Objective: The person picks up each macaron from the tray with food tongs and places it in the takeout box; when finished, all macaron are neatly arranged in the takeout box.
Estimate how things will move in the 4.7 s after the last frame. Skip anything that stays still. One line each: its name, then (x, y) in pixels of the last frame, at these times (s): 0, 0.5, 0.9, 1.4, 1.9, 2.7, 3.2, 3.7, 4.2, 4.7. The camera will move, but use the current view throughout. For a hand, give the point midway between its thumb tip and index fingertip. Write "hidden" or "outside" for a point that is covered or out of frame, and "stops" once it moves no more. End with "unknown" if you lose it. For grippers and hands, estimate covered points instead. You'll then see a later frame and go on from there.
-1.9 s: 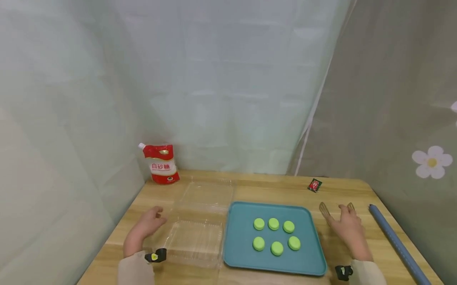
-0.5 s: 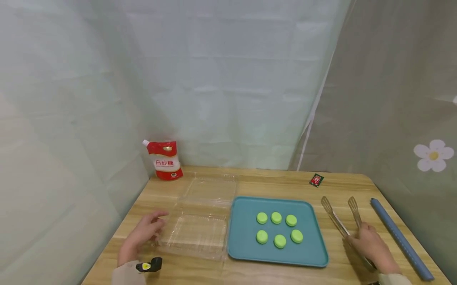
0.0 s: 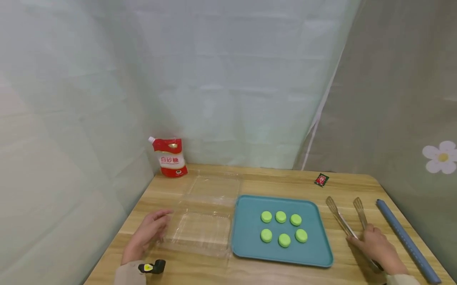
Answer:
metal food tongs: (356, 226) (355, 226) (355, 224) (359, 220) (350, 215) (320, 211) (309, 212) (299, 212) (296, 216) (296, 214)
right hand: (350, 239) (349, 233) (353, 231) (358, 228) (348, 223) (322, 223) (310, 222) (301, 223) (295, 225) (296, 224)

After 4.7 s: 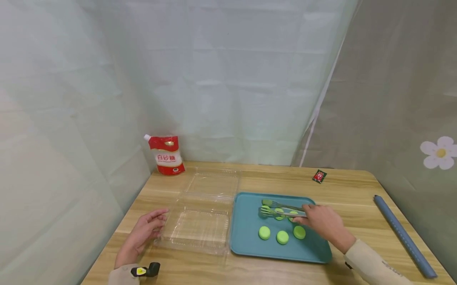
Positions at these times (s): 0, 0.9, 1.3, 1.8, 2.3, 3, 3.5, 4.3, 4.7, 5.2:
metal food tongs: (294, 212) (287, 201) (277, 197) (258, 196) (242, 197) (229, 198) (216, 200) (209, 205) (209, 206) (216, 202)
green macaron: (265, 211) (258, 201) (248, 197) (228, 197) (212, 199) (200, 200) (190, 203) (188, 214) stops
right hand: (294, 221) (288, 210) (278, 206) (261, 206) (243, 206) (230, 204) (219, 206) (210, 211) (210, 211) (218, 208)

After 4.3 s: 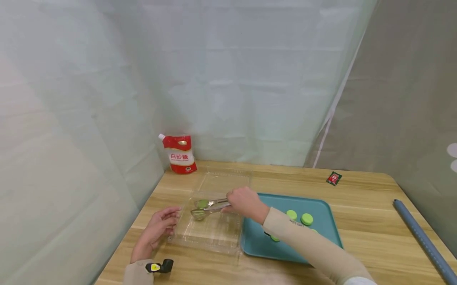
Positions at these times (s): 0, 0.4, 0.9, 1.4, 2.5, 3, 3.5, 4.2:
metal food tongs: (221, 204) (221, 205) (228, 201) (242, 199) (286, 193) (301, 199) (315, 211) (320, 217)
right hand: (222, 210) (222, 210) (229, 208) (243, 207) (286, 206) (302, 213) (316, 224) (321, 229)

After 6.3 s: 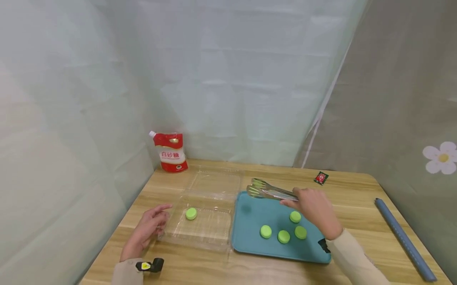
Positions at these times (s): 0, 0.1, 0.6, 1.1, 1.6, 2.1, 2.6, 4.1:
metal food tongs: (281, 194) (279, 193) (262, 190) (247, 195) (237, 204) (232, 207) (231, 208) (249, 200)
green macaron: (256, 188) (253, 188) (234, 186) (220, 193) (211, 204) (206, 211) (206, 214) (206, 216)
right hand: (283, 206) (281, 205) (264, 203) (249, 206) (239, 214) (233, 215) (231, 216) (248, 212)

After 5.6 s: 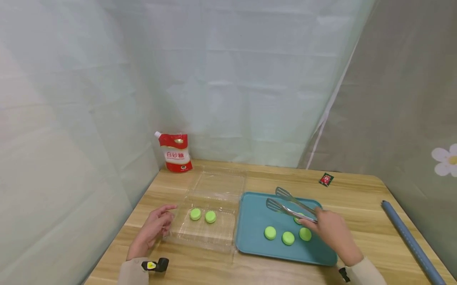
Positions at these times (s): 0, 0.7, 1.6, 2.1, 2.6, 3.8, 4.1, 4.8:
metal food tongs: (302, 211) (322, 217) (329, 226) (330, 226) (326, 221) (303, 207) (292, 205) (271, 204)
green macaron: (298, 219) (298, 219) (298, 219) (300, 218) (297, 211) (276, 198) (264, 198) (243, 200)
right hand: (302, 224) (321, 231) (331, 239) (330, 238) (326, 233) (306, 221) (294, 218) (273, 217)

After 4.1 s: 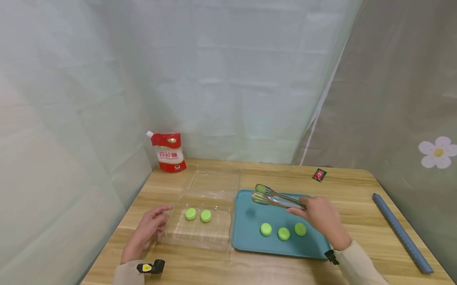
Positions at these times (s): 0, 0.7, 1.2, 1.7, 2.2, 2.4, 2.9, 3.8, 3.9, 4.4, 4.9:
metal food tongs: (288, 201) (266, 201) (253, 203) (245, 205) (241, 206) (242, 205) (241, 205) (251, 203) (254, 203) (270, 202) (283, 210)
green macaron: (260, 195) (239, 198) (224, 204) (220, 212) (219, 215) stops
right hand: (290, 214) (269, 213) (255, 214) (246, 214) (243, 213) (243, 214) (243, 214) (252, 213) (255, 214) (272, 216) (286, 224)

